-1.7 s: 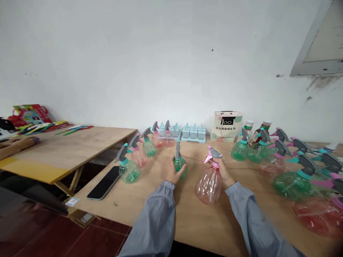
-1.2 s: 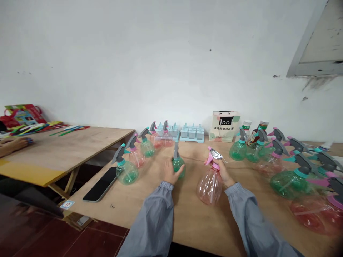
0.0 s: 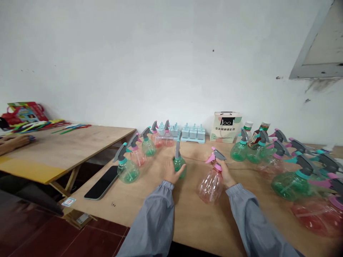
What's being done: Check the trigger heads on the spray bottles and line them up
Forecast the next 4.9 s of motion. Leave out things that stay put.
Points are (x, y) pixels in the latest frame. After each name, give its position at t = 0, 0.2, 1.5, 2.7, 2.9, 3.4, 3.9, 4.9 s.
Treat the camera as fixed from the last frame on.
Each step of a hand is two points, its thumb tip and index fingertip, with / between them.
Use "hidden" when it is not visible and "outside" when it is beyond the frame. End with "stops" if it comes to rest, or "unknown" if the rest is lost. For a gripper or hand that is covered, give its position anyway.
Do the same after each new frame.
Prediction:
pink spray bottle: (212, 181) (217, 180) hidden (252, 164) (252, 163) (250, 163) stops
green spray bottle: (179, 163) (179, 163) (179, 163) (180, 164) (181, 163) (181, 163) (181, 164) (203, 177)
left hand: (183, 164)/(176, 156) (183, 165)/(176, 156) (183, 165)/(176, 157) (185, 165)/(178, 157) (185, 165)/(179, 157) (185, 165)/(178, 156) (186, 166)/(178, 157) (175, 142)/(169, 137)

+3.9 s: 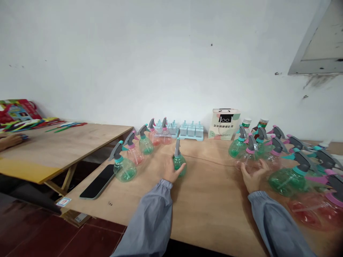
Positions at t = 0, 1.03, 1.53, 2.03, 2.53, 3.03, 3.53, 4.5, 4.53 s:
green spray bottle: (179, 161) (201, 174) (206, 174) (208, 173) (208, 183) (210, 184) (209, 184) stops
pink spray bottle: (166, 135) (166, 135) (165, 134) (171, 146) (178, 163) stops
left hand: (183, 163)/(176, 154) (172, 140)/(166, 135) (167, 132)/(164, 127) unknown
right hand: (241, 163)/(259, 159) (201, 168)/(205, 153) (204, 168)/(205, 155) (209, 158)/(209, 151) (210, 161)/(206, 159) (213, 162)/(209, 160) stops

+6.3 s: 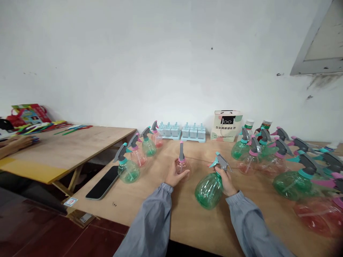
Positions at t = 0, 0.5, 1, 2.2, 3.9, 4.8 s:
green spray bottle: (210, 187) (210, 186) (236, 184) (263, 177) stops
pink spray bottle: (181, 165) (181, 164) (181, 165) (188, 170) (212, 183) (209, 186)
green spray bottle: (128, 169) (128, 169) (128, 169) (128, 169) (183, 163) (183, 163)
left hand: (188, 170)/(181, 159) (188, 170)/(181, 159) (188, 170)/(181, 158) (190, 171)/(187, 161) (186, 165)/(177, 156) (187, 166)/(178, 155)
right hand: (214, 166)/(212, 166) (214, 166)/(210, 165) (238, 167)/(240, 162) unknown

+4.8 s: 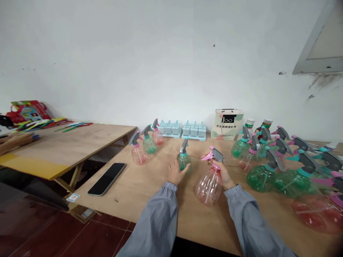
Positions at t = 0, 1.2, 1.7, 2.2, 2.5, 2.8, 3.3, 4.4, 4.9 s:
pink spray bottle: (210, 183) hidden hidden (282, 201) stops
green spray bottle: (184, 161) (184, 161) (184, 161) (188, 163) (200, 172) (203, 175) (206, 176) (205, 183) (205, 181)
pink spray bottle: (139, 153) (139, 153) (139, 153) (139, 153) (139, 153) (139, 153) (147, 156) (179, 159) (179, 159)
left hand: (188, 164)/(179, 153) (188, 165)/(180, 154) (189, 165)/(180, 153) (191, 169)/(183, 155) (204, 186)/(197, 163) (158, 153)/(141, 151) (154, 156)/(143, 152) (187, 167)/(175, 153) (187, 167)/(175, 153)

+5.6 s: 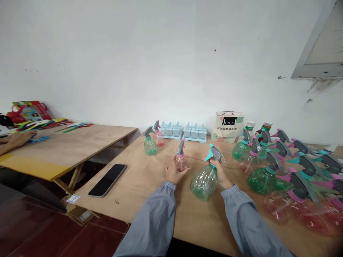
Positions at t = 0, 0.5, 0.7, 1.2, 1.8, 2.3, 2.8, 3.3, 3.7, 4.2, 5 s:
green spray bottle: (205, 180) (222, 164) (221, 162) (223, 154) (223, 147) stops
pink spray bottle: (180, 161) (181, 161) (181, 161) (181, 161) (181, 162) (182, 163) (197, 169) (199, 175) (206, 179) (208, 180) (206, 174)
green spray bottle: (151, 146) (151, 146) (151, 146) (151, 146) (151, 146) (151, 146) (151, 146) (151, 146) (151, 146) (150, 145) (182, 160)
left hand: (187, 169)/(176, 155) (187, 169)/(176, 155) (187, 169)/(176, 155) (187, 170)/(178, 156) (187, 171)/(177, 156) (189, 172)/(179, 157) (194, 175)/(193, 162) (205, 187)/(198, 171) (169, 157)/(166, 153) (155, 142)/(146, 140) (188, 166)/(179, 156)
right hand: (209, 159)/(207, 158) (221, 148)/(221, 151) (220, 149)/(227, 145) (215, 156)/(230, 153) (216, 151)/(230, 150) (214, 159)/(228, 155) (203, 170)/(210, 160) (199, 170)/(207, 154) (202, 169)/(205, 157) (204, 167)/(204, 159) (211, 152)/(201, 152)

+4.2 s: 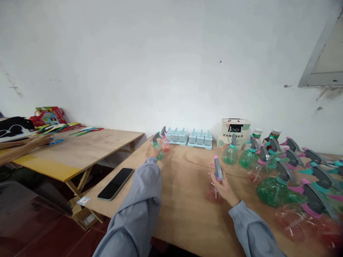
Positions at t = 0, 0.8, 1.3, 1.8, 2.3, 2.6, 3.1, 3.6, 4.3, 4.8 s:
pink spray bottle: (215, 188) (214, 182) (214, 186) (217, 188) (214, 188) (212, 189) (210, 187) (211, 186) (238, 168) (237, 168)
green spray bottle: (158, 150) (188, 166) stops
left hand: (162, 148)/(153, 145) (195, 173)/(185, 162) stops
right hand: (211, 174)/(211, 166) (218, 159)/(209, 158) (216, 165)/(208, 160) (221, 164)/(215, 162) (217, 165)/(212, 163) (216, 165)/(211, 164) (214, 166)/(212, 168) (214, 166)/(212, 169) (233, 156)/(236, 154) (230, 169)/(240, 160)

